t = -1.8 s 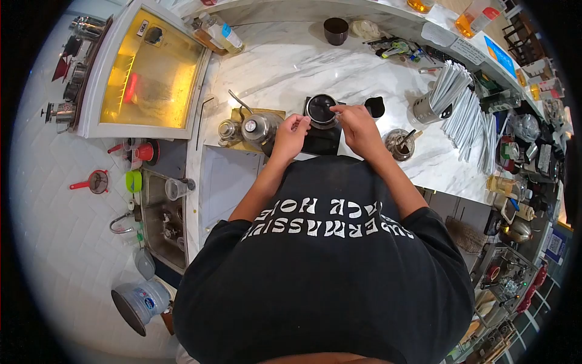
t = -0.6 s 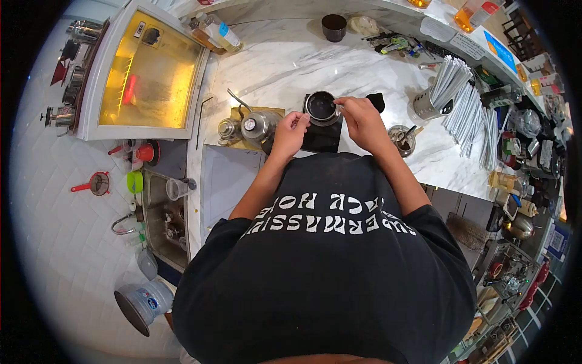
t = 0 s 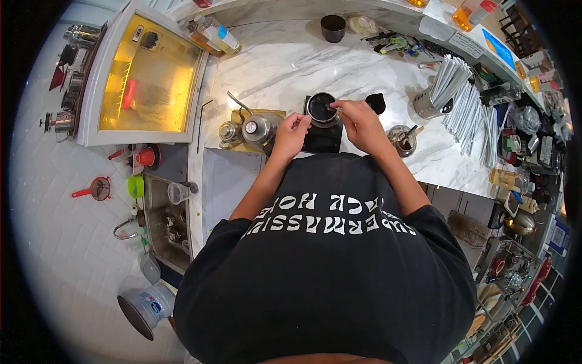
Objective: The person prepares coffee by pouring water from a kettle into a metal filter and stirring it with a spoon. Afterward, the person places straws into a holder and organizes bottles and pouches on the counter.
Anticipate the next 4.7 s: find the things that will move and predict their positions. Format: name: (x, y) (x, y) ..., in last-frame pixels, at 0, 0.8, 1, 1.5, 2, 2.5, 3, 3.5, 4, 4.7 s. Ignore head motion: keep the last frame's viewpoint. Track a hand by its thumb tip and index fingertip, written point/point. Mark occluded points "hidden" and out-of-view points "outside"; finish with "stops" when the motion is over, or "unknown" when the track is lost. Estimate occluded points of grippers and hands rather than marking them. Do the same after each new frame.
metal spoon: (329, 106) (337, 102) (345, 99) (391, 101) (382, 104) (381, 103) (380, 97) stops
round metal filter lid: hidden hidden (369, 140) (369, 140) (369, 140) (369, 140) (369, 140) (366, 139) (365, 158) (325, 107)
left hand: (308, 118)/(309, 123) (305, 121)/(307, 117) (299, 120)/(302, 114) (298, 124)/(297, 115) (304, 140)/(307, 131) (311, 159)/(314, 150) (326, 175)/(328, 167) (319, 197)/(320, 190) (287, 187)/(289, 179) (258, 172)/(263, 164)
right hand: (344, 115)/(337, 107) (352, 116)/(349, 110) (364, 110)/(366, 112) (412, 110)/(412, 115) (385, 105)/(390, 108) (382, 104)/(389, 103) (371, 144)/(378, 136) (353, 154)/(366, 140) (368, 165)/(373, 158) (318, 123)/(321, 112)

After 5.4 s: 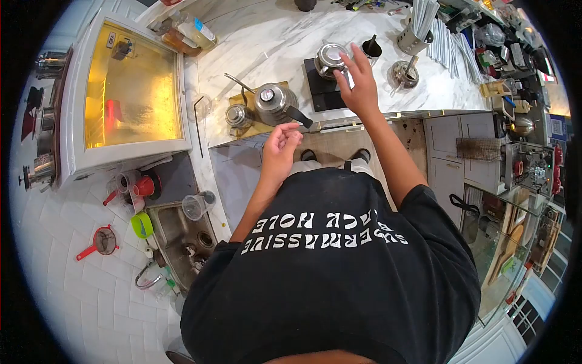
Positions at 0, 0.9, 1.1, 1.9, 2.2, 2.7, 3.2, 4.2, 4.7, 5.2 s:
white wrapped straw: hidden hidden hidden (449, 49) (445, 49) (461, 56) (466, 62) (456, 56) (437, 46) (424, 51)
white wrapped straw: hidden hidden hidden hidden hidden (436, 36) (439, 38) (444, 42) outside hidden
left hand: (298, 134)/(298, 126) (425, 138)/(423, 134) (434, 131)/(430, 127) (450, 77)/(446, 74) (454, 61)/(449, 58) (443, 50)/(438, 48) (444, 53)/(439, 51) (451, 54)/(447, 54) (437, 22)/(432, 22) (425, 37)/(416, 31)
right hand: (337, 73)/(339, 57) (449, 152)/(450, 145) (453, 142)/(454, 134) (449, 53)/(450, 56) (446, 56)/(447, 60) (464, 65)/(462, 67) (468, 68)/(466, 70) (456, 63)/(456, 64) (441, 42)/(440, 40) (428, 56)/(430, 59)

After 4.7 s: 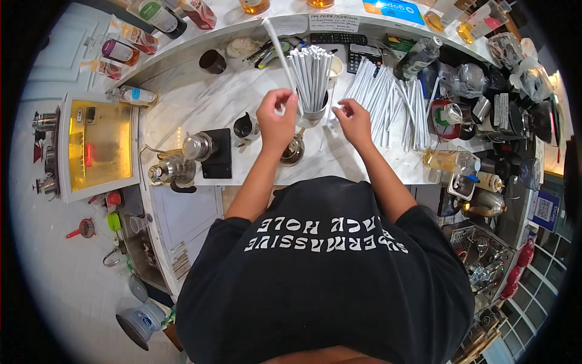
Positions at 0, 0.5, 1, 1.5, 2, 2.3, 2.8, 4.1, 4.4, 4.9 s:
white wrapped straw: (328, 114) (329, 114) (342, 126) (387, 142) (390, 144) (378, 126) (337, 107) (307, 70) hidden hidden
white wrapped straw: hidden hidden hidden (355, 85) (353, 92) (324, 110) (271, 105) (289, 78) hidden hidden
left hand: (294, 95)/(290, 95) (281, 116)/(273, 109) (309, 128)/(306, 124) (349, 109)/(343, 95) (348, 118)/(344, 112) (329, 142)/(322, 139) (293, 133)/(288, 132) (286, 92)/(277, 83) (286, 95)/(277, 87) (303, 85)/(301, 75)
right hand: (334, 109)/(339, 105) (330, 122)/(338, 123) (343, 133)/(349, 135) (387, 147)/(387, 150) (388, 154)/(389, 156) (374, 138)/(376, 139) (334, 110)/(338, 105) (308, 73)/(311, 69) (318, 83)/(330, 72) (316, 78)/(320, 70)

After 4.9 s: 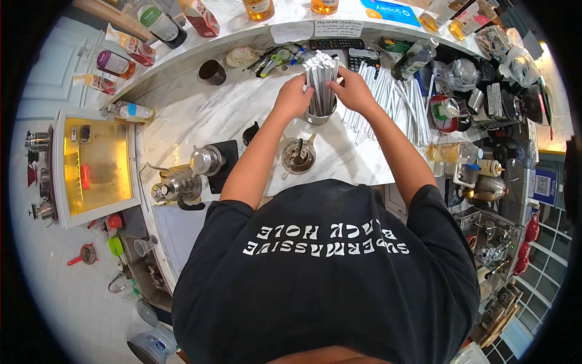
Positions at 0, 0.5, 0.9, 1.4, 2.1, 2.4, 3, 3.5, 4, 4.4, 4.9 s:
white wrapped straw: hidden hidden (368, 108) (383, 115) (394, 121) (396, 123) (360, 89) hidden hidden hidden hidden
white wrapped straw: hidden hidden hidden (361, 101) (360, 109) (357, 120) (298, 129) (288, 81) (300, 87) hidden hidden
left hand: (313, 90)/(310, 80) (311, 129)/(299, 113) (346, 150)/(341, 137) (366, 126)/(360, 121) (365, 129)/(359, 128) (360, 140)/(355, 139) (310, 156)/(306, 154) (299, 123)/(294, 121) (303, 105)/(290, 93) (309, 98)/(304, 90) (305, 96)/(293, 83)
right hand: (328, 83)/(330, 75) (369, 109)/(375, 106) (363, 110)/(370, 111) (383, 124)/(383, 126) (393, 132)/(392, 132) (392, 138)/(393, 137) (348, 113)/(350, 108) (341, 138)/(345, 131) (347, 139)/(351, 135) (326, 87)/(333, 76) (350, 93)/(355, 83)

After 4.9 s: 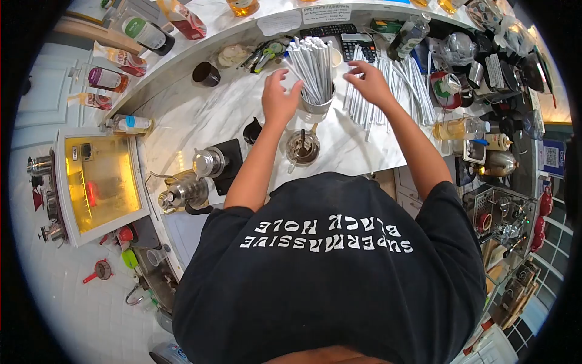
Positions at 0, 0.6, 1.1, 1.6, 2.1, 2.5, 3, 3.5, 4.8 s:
white wrapped straw: hidden (376, 110) (390, 114) (389, 115) (396, 107) (360, 57) hidden hidden hidden
white wrapped straw: hidden hidden (362, 92) (365, 101) (346, 101) (296, 118) (287, 76) (298, 69) hidden
left hand: (301, 85)/(287, 73) (352, 139)/(347, 132) (370, 117)/(363, 112) (364, 121)/(357, 121) (361, 132)/(352, 132) (321, 150)/(314, 152) (310, 116)/(301, 117) (300, 97)/(288, 87) (287, 101)/(284, 95)
right hand: (347, 77)/(351, 66) (376, 113)/(382, 114) (393, 118)/(394, 120) (389, 115)/(390, 114) (393, 118)/(394, 113) (352, 80)/(354, 70) (348, 116)/(353, 106) (351, 113)/(355, 107) (316, 85)/(321, 83)

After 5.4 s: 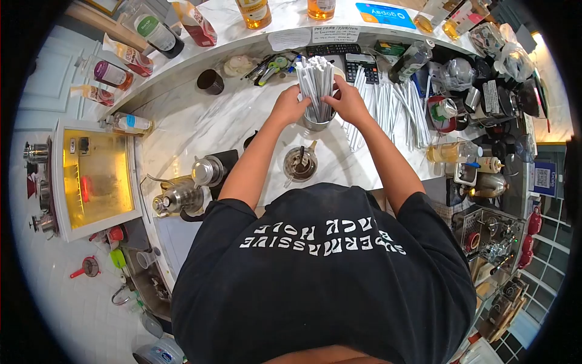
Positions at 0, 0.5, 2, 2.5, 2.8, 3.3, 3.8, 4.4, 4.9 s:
white wrapped straw: hidden hidden (362, 114) (378, 122) (398, 130) (395, 127) (355, 42) hidden hidden
white wrapped straw: hidden hidden hidden hidden (359, 96) (365, 105) (300, 124) hidden hidden
left hand: (310, 100)/(307, 91) (311, 98)/(304, 89) (315, 156)/(312, 144) (358, 142)/(355, 133) (362, 114)/(354, 110) (363, 123)/(359, 123) (317, 145)/(313, 145) (311, 105)/(299, 93) (373, 152)/(371, 142)
right hand: (324, 98)/(330, 80) (325, 99)/(329, 81) (355, 120)/(362, 120) (376, 132)/(377, 136) (393, 142)/(394, 142) (393, 140)/(394, 137) (348, 78)/(351, 71) (362, 131)/(365, 128) (407, 148)/(412, 139)

